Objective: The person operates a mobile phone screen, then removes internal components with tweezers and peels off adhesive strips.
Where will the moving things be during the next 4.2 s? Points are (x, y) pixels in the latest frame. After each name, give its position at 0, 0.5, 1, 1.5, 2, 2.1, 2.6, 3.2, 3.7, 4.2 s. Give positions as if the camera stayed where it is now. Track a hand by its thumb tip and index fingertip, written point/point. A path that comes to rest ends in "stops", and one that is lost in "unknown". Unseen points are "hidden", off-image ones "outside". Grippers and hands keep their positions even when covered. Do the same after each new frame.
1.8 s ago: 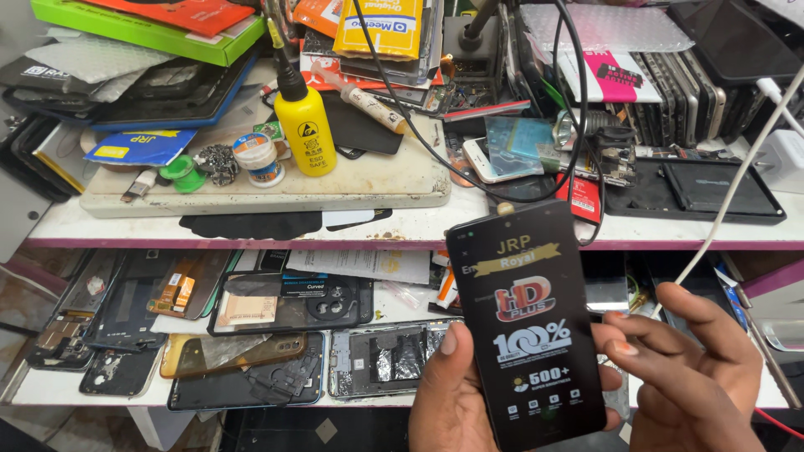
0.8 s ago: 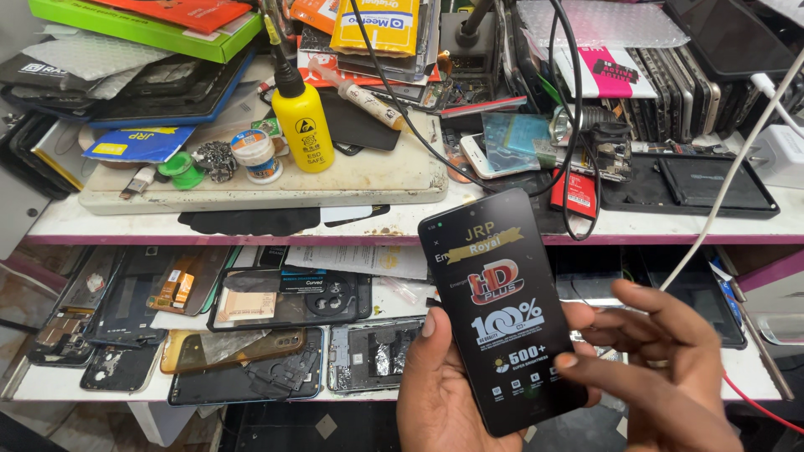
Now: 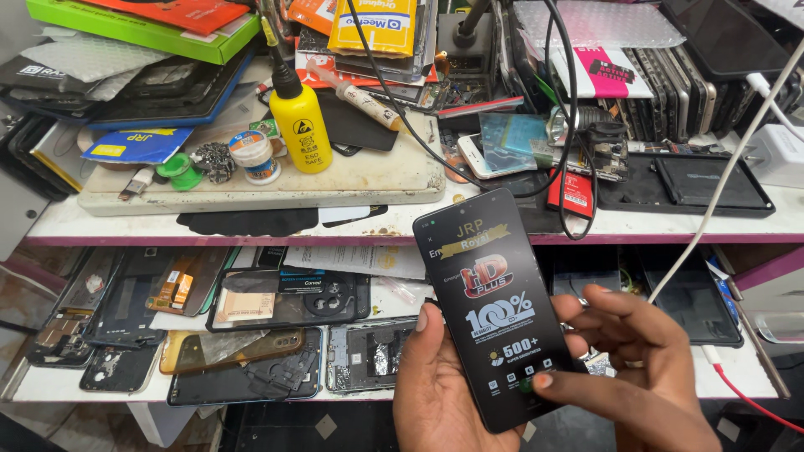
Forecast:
opened smartphone with exposed battery: (495, 310) (492, 309) (488, 308) (497, 311) (509, 316) (513, 320) (535, 345) (546, 349) stops
replacement display panel with printed film and silver back: (495, 310) (492, 309) (488, 308) (497, 311) (509, 316) (513, 320) (535, 345) (543, 342) (542, 349) (547, 350)
left hand: (418, 305)/(507, 271) (412, 305)/(505, 268) (403, 304)/(502, 266) (411, 309)/(508, 276) (418, 310)/(521, 275) (425, 309)/(526, 280) (463, 304)/(500, 305) (579, 368)/(574, 319) (578, 381)/(574, 327) (590, 380)/(577, 324)
right hand: (552, 395)/(575, 317) (637, 397)/(574, 359) (657, 407)/(578, 365) (632, 421)/(571, 374) (584, 372)/(596, 335) (651, 399)/(604, 356) (594, 352)/(576, 321) (594, 365)/(570, 317) (588, 361)/(576, 325) (597, 361)/(586, 326)

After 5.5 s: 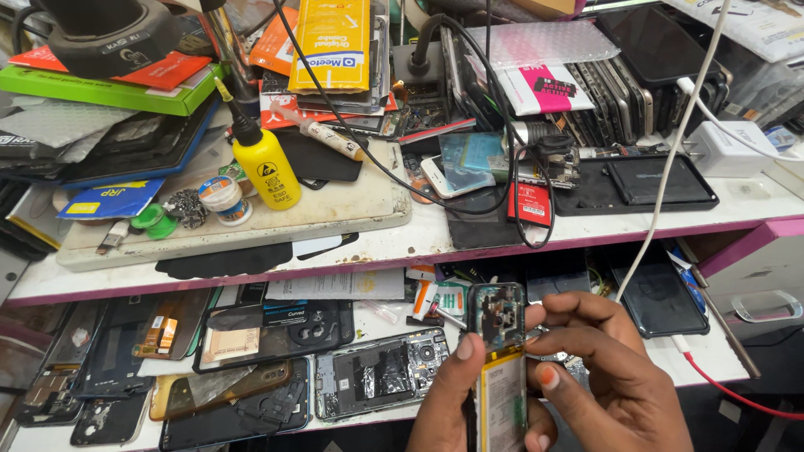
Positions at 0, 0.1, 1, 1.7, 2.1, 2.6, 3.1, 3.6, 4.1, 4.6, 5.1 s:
opened smartphone with exposed battery: (501, 374) (505, 374) (514, 378) (386, 366) (383, 366) (399, 366) (414, 368) (395, 348) (392, 318) (404, 317) (410, 311)
left hand: (463, 337)/(531, 326) (476, 339)/(539, 327) (497, 340)/(540, 336) (312, 334)/(382, 280) (307, 339)/(371, 277) (324, 346)/(383, 275) (334, 339)/(414, 294) (291, 348)/(378, 280) (326, 331)/(387, 266) (343, 330)/(400, 266) (351, 326)/(409, 267)
right hand: (542, 372)/(534, 350) (541, 372)/(535, 351) (564, 370)/(561, 340) (655, 298)/(659, 292) (698, 321)/(693, 282) (568, 353)/(566, 329) (554, 349)/(567, 328) (587, 331)/(601, 323) (559, 335)/(571, 325) (606, 311)/(621, 315) (708, 294)/(696, 295)

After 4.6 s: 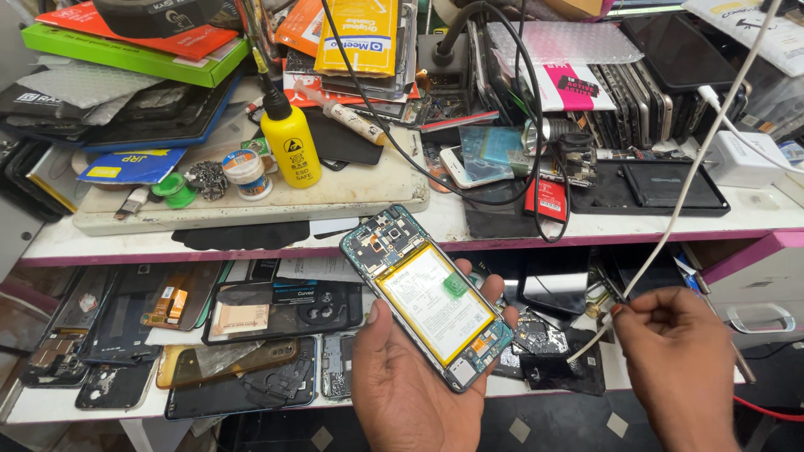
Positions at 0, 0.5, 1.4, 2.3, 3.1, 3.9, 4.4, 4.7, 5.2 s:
opened smartphone with exposed battery: (427, 298) (434, 293) (430, 296) (426, 299) (429, 299) (434, 299) (444, 300) (444, 295) (454, 279)
curved metal tweezers: hidden (767, 269) (636, 380) (625, 389) (627, 367) (617, 354) (612, 344) (613, 347) (625, 347)
left hand: (369, 305)/(423, 249) (377, 302)/(432, 250) (373, 300)/(434, 253) (373, 305)/(431, 255) (373, 303)/(434, 255) (380, 302)/(436, 256) (468, 340)/(443, 259) (479, 345)/(432, 257) (507, 361)/(436, 252)
right hand: (618, 309)/(631, 313) (724, 294)/(710, 295) (570, 365)/(570, 349) (559, 375)/(563, 354) (570, 363)/(574, 347) (574, 358)/(574, 338) (574, 341)/(574, 323) (574, 342)/(574, 324) (595, 342)/(589, 317)

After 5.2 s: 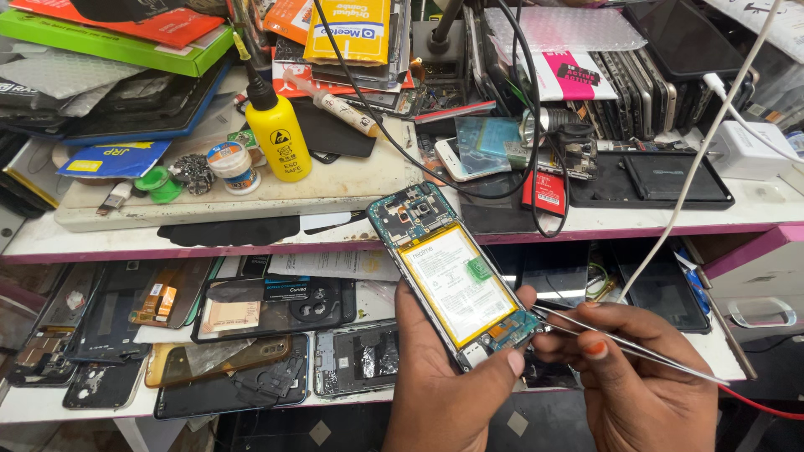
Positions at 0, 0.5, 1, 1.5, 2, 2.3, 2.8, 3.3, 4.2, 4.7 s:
opened smartphone with exposed battery: (452, 276) (441, 271) (432, 270) (432, 271) (440, 271) (443, 272) (441, 272) (433, 272) (435, 277) (440, 278)
left hand: (508, 360)/(434, 248) (501, 345)/(439, 252) (493, 342)/(425, 248) (492, 339)/(424, 247) (498, 344)/(435, 253) stops
right hand: (597, 340)/(591, 314) (592, 338)/(592, 322) (588, 346)/(586, 315) (642, 345)/(610, 318) (595, 341)/(589, 317) (578, 350)/(572, 330) (576, 347)/(571, 331) (576, 346)/(569, 332) (573, 347)/(568, 328) (584, 343)/(575, 323)

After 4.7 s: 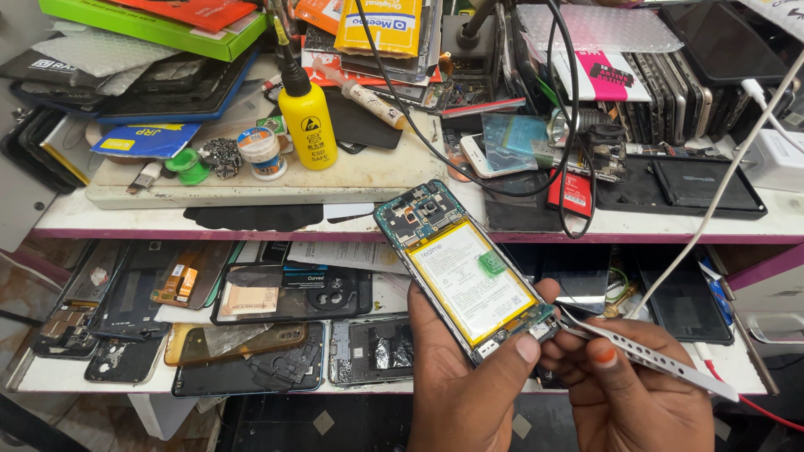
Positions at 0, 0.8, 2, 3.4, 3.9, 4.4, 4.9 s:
opened smartphone with exposed battery: (465, 272) (442, 311) (443, 319) (437, 343) (300, 329) (378, 330) (375, 326)
replacement display panel with printed film and silver back: hidden hidden hidden (494, 322) (496, 320) (469, 301) (456, 294)
curved metal tweezers: (647, 355) (600, 345) (599, 396) (648, 366) (625, 349) (567, 340) (565, 337)
left hand: (522, 345)/(456, 248) (424, 294)/(420, 271) (445, 293)/(422, 268) (423, 306)/(408, 260) (215, 295)/(262, 263) (361, 301)/(353, 244) (334, 285)/(371, 286)
right hand: (606, 347)/(596, 327) (590, 350)/(564, 338) (535, 395)/(560, 354) (594, 343)/(598, 312) (582, 338)/(580, 311) (530, 328)/(539, 306) (525, 331)/(535, 302)

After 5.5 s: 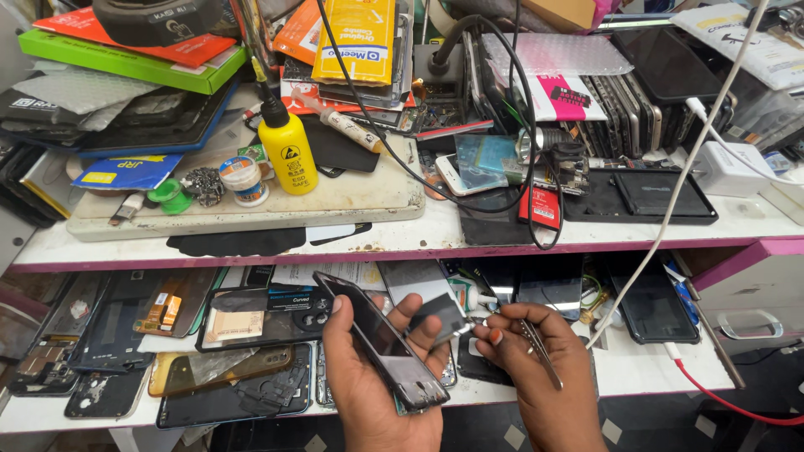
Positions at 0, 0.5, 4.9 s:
curved metal tweezers: (538, 348) (540, 355) (623, 356)
left hand: (337, 301)/(378, 302) (320, 302)/(368, 292) unknown
right hand: (500, 336)/(503, 313) (507, 338)/(504, 318) (594, 431)/(601, 415)

